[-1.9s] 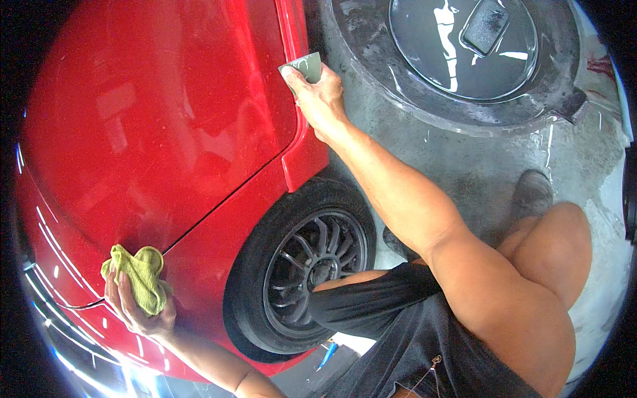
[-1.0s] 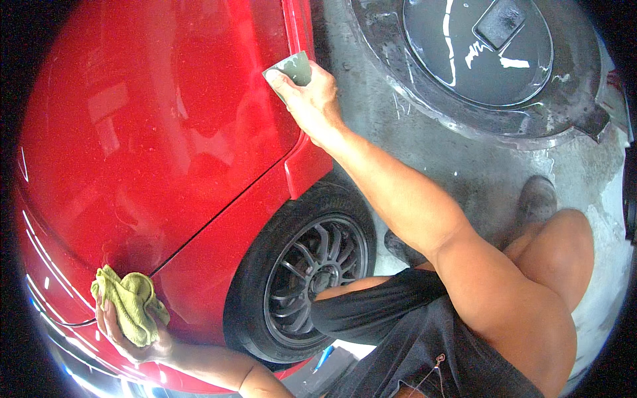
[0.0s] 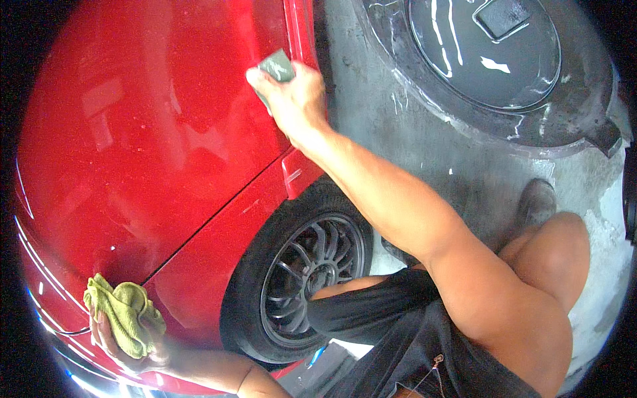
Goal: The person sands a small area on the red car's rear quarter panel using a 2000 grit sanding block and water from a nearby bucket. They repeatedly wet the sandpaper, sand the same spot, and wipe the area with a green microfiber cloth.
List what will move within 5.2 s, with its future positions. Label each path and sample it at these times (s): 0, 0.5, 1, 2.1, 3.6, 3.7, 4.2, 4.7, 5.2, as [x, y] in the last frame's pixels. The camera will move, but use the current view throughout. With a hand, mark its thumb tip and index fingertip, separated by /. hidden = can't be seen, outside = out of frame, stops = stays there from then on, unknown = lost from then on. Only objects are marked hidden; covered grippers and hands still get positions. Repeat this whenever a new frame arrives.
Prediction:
gray-green sanding block: [274, 72] [278, 80] [282, 74] [297, 65] [274, 68] [279, 90] [274, 79] [278, 80] [291, 80]
right hand: [248, 78]/[267, 85] [251, 80]/[265, 90] [256, 73]/[267, 86] [279, 62]/[284, 71] [252, 75]/[269, 87] [253, 84]/[270, 96] [250, 75]/[263, 82] [256, 80]/[271, 91] [268, 74]/[278, 79]

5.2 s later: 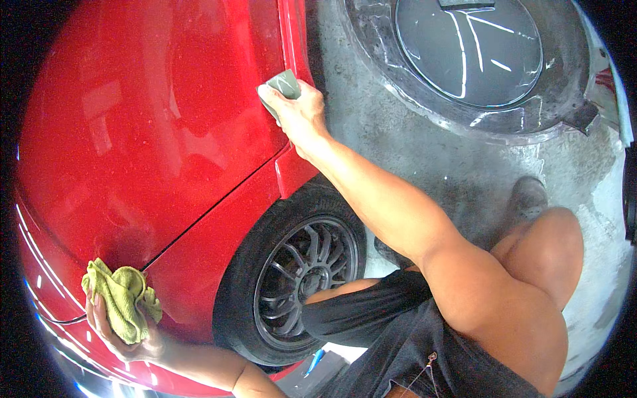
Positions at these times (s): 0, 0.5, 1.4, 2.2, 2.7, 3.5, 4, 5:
gray-green sanding block: [282, 90] [281, 86] [276, 76] [298, 80] [276, 85] [270, 95] [268, 83] [276, 77]
right hand: [260, 84]/[270, 88] [258, 84]/[266, 93] [251, 71]/[262, 82] [281, 78]/[286, 84] [256, 88]/[270, 90] [247, 93]/[267, 101] [242, 83]/[262, 95] [252, 76]/[263, 83]

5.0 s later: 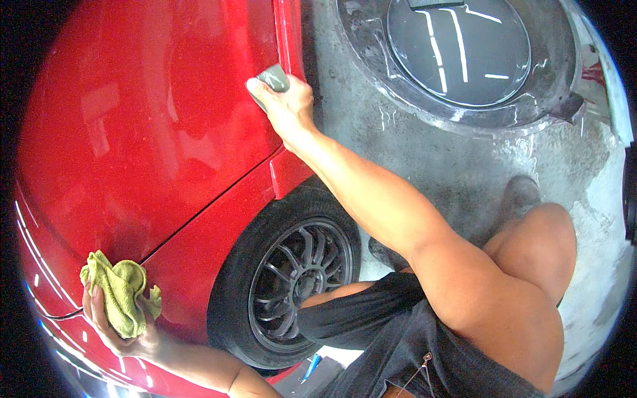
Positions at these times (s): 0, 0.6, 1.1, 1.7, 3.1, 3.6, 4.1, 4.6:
gray-green sanding block: [271, 83] [268, 70] [269, 71] [275, 83] [279, 93] [275, 82] [274, 85] [277, 77]
right hand: [248, 81]/[258, 88] [250, 73]/[258, 80] [248, 70]/[258, 81] [256, 85]/[264, 89] [259, 95]/[265, 93] [256, 86]/[267, 89] [255, 87]/[262, 89] [257, 80]/[267, 85]

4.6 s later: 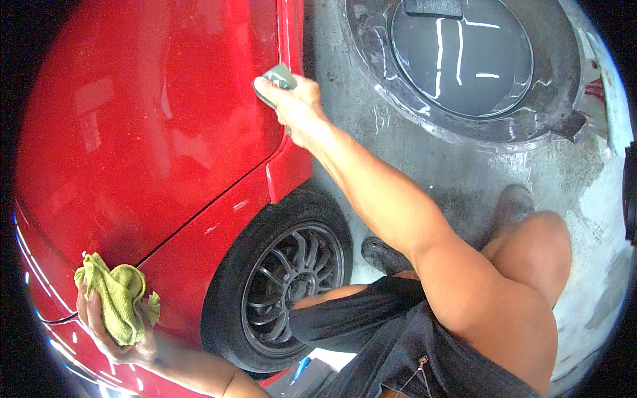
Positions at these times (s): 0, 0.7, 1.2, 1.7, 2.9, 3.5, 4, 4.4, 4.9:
gray-green sanding block: [277, 82] [295, 82] [273, 73] [273, 79] [268, 88] [262, 66] [262, 67] [267, 82] [273, 100]
right hand: [256, 83]/[266, 88] [275, 80]/[281, 89] [253, 77]/[262, 85] [253, 81]/[261, 91] [246, 86]/[259, 96] [242, 69]/[259, 80] [244, 73]/[257, 85] [244, 78]/[261, 89] [251, 98]/[263, 109]

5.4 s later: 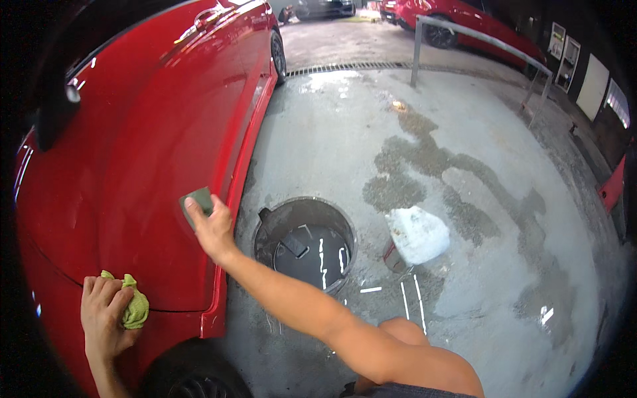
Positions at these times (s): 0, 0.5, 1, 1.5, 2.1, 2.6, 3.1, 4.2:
gray-green sanding block: [197, 205] [255, 183] [255, 185] [256, 164] [227, 196] hidden hidden [288, 276]
green microfiber cloth: [129, 303] [205, 336] [225, 345] [233, 350] [196, 241] [200, 297] [194, 251] [216, 382]
left hand: [136, 321]/[129, 295] [210, 353]/[203, 326] [229, 351]/[221, 332] [237, 357]/[230, 339] [203, 255]/[207, 241] [211, 312]/[210, 302] [202, 272]/[206, 252] [207, 379]/[209, 361]
right hand: [188, 198]/[195, 202] [242, 179]/[247, 182] [242, 177]/[245, 179] [237, 152]/[246, 154] [223, 160]/[225, 164] [235, 156]/[237, 161] [241, 152]/[241, 155] [286, 285]/[288, 279]

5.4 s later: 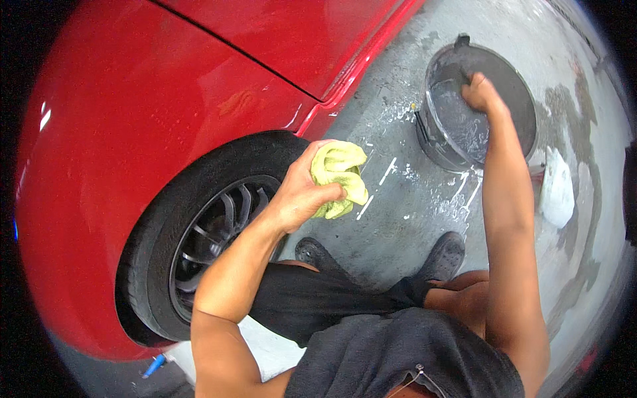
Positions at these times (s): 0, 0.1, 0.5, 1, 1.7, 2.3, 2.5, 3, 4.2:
gray-green sanding block: [470, 77] [463, 60] [410, 60] [365, 93] [397, 92] [390, 90] [389, 90] [384, 88] [371, 87]
green microfiber cloth: [338, 178] [326, 178] [287, 181] [304, 197] [359, 214] [367, 217] [372, 215] [362, 220] [340, 217]
left hand: [342, 193]/[344, 148] [329, 192]/[331, 148] [289, 195]/[288, 155] [303, 219]/[302, 169] [350, 231]/[361, 207] [354, 232]/[369, 211] [360, 233]/[375, 209] [355, 237]/[373, 210] [329, 236]/[349, 201]
right hand: [464, 85]/[470, 81] [459, 63]/[463, 58] [433, 37]/[433, 26] [384, 75]/[373, 67] [402, 70]/[388, 73] [404, 70]/[386, 68] [405, 68]/[381, 68] [405, 66]/[376, 60] [385, 67]/[371, 67]

